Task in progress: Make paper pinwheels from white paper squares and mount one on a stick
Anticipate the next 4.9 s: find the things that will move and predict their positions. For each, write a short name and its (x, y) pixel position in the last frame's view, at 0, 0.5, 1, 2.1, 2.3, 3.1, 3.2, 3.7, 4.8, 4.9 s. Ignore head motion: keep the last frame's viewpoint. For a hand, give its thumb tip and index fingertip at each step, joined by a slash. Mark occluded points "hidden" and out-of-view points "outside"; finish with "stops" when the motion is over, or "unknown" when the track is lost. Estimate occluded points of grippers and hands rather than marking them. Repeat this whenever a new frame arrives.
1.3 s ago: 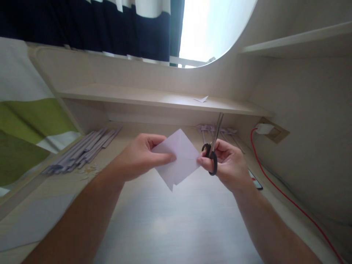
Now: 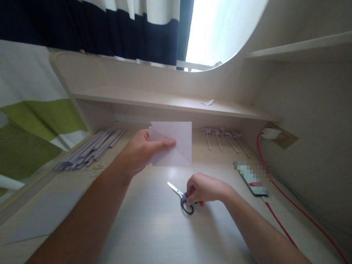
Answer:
white paper square with diagonal slits: (173, 143) (179, 151) (181, 152) (182, 153) (182, 153) (170, 139) (170, 138) (165, 134) (163, 133) (163, 132)
black-handled scissors: (183, 197) (186, 198) (186, 198) (186, 198) (186, 198) (182, 197) (182, 196) (188, 177) (192, 177) (192, 178)
left hand: (180, 142)/(177, 140) (186, 152)/(182, 150) (188, 151)/(184, 153) (190, 157)/(185, 155) (188, 155)/(183, 156) (176, 140)/(175, 135) (176, 138)/(175, 134) (170, 134)/(171, 128) (169, 132)/(169, 129) (169, 132)/(168, 127)
right hand: (190, 201)/(192, 201) (199, 173)/(195, 170) (197, 175)/(197, 173) (198, 168)/(203, 167) (197, 167)/(200, 166) (189, 207)/(192, 199) (188, 203)/(190, 198) (182, 195)/(192, 192) (199, 184)/(199, 183) (199, 184)/(199, 183)

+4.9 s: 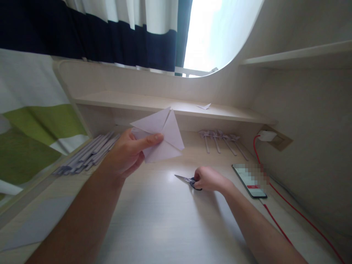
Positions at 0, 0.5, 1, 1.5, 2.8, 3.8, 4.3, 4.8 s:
white paper square with diagonal slits: (161, 136) (158, 135) (159, 136) (159, 136) (182, 167) (180, 152) (173, 151) (171, 153)
black-handled scissors: (191, 181) (204, 171) (203, 174) (203, 174) (219, 152) (209, 154) (188, 193) (183, 194)
left hand: (168, 135)/(167, 131) (165, 134)/(161, 139) (166, 136)/(161, 140) (168, 137)/(160, 139) (185, 169)/(186, 169) (179, 146)/(176, 141) (172, 142)/(171, 141) (172, 143)/(170, 138)
right hand: (198, 186)/(198, 186) (195, 183)/(201, 177) (193, 189)/(203, 183) (194, 190)/(204, 184) (201, 163)/(204, 160) (195, 163)/(201, 164) (193, 206)/(198, 201) (192, 201)/(193, 197)

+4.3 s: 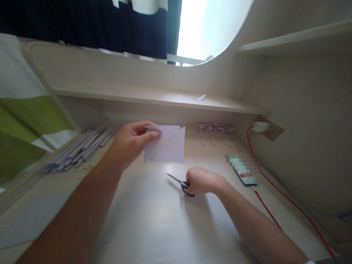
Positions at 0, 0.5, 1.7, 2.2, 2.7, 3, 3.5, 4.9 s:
white paper square with diagonal slits: (165, 143) (163, 146) (182, 159) (182, 162) (170, 149) (168, 146) (169, 147) (171, 147)
left hand: (163, 134)/(163, 133) (164, 135)/(161, 130) (187, 155)/(182, 159) (186, 162)/(183, 164) (178, 148)/(174, 148) (175, 146)/(171, 141) (175, 145)/(170, 145) (177, 150)/(173, 151)
right hand: (187, 196)/(192, 191) (187, 192)/(188, 188) (190, 152)/(191, 154) (190, 154)/(191, 155) (196, 154)/(196, 142) (190, 168)/(187, 166) (190, 166)/(187, 164) (192, 163)/(192, 158)

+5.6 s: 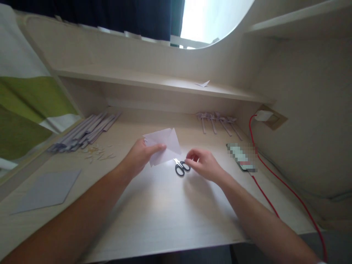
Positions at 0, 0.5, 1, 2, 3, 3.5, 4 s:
white paper square with diagonal slits: (163, 146) (160, 159) (156, 157) (154, 155) (155, 153) stops
black-handled scissors: (180, 166) (187, 173) (187, 176) (187, 181) (189, 176) stops
left hand: (169, 146)/(167, 144) (166, 160)/(164, 156) (162, 156)/(162, 152) (159, 155)/(159, 149) (160, 153)/(158, 151) (160, 153)/(157, 149) (159, 152)/(157, 148)
right hand: (186, 160)/(188, 160) (192, 176)/(194, 177) (196, 182)/(197, 182) (196, 185)/(197, 185) (185, 186)/(190, 184) stops

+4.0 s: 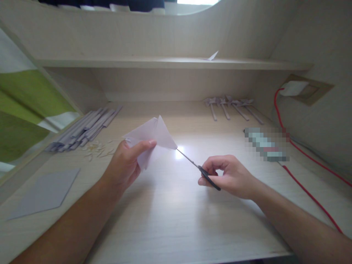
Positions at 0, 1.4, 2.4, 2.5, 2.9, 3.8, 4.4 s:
white paper square with diagonal slits: (153, 142) (154, 140) (172, 158) (175, 160) (176, 161) (176, 162) (171, 157)
black-handled scissors: (201, 169) (200, 167) (217, 149) stops
left hand: (159, 140)/(157, 136) (164, 141)/(158, 135) (180, 159)/(173, 161) (183, 161)/(176, 164) (182, 161)/(177, 162) (182, 163)/(178, 163) (173, 157)/(173, 158)
right hand: (197, 183)/(204, 182) (196, 181)/(206, 178) (208, 150)/(210, 157) (197, 159)/(199, 167) (194, 170)/(194, 172) (192, 174)/(193, 171) (185, 167)/(188, 168)

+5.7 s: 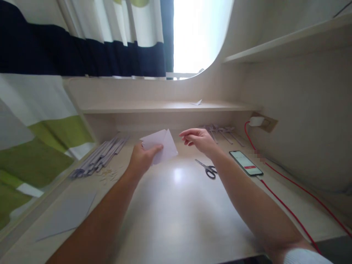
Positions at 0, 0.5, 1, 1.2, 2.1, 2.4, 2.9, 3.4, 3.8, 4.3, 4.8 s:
white paper square with diagonal slits: (161, 147) (182, 127) (192, 150) (189, 153) (186, 160) (185, 156) (189, 157) (188, 156) (191, 161) (191, 161) (193, 164)
small wooden toothpick piece: (181, 136) hidden hidden hidden (199, 137) (197, 136) stops
left hand: (163, 145)/(160, 144) (184, 126)/(178, 124) (191, 148)/(196, 140) (190, 150)/(195, 143) (189, 143)/(190, 145) (188, 138)/(186, 142) (193, 140)/(189, 141) (192, 140)/(190, 138) (193, 139)/(189, 140) stops
right hand: (185, 138)/(179, 137) (202, 135)/(201, 142) (197, 152)/(201, 158) (197, 155)/(201, 161) (200, 135)/(200, 131) (200, 143)/(200, 137) (198, 137)/(199, 133) (196, 138)/(198, 135) (196, 137)/(198, 135) (197, 138)/(198, 137) (198, 136)/(200, 135)

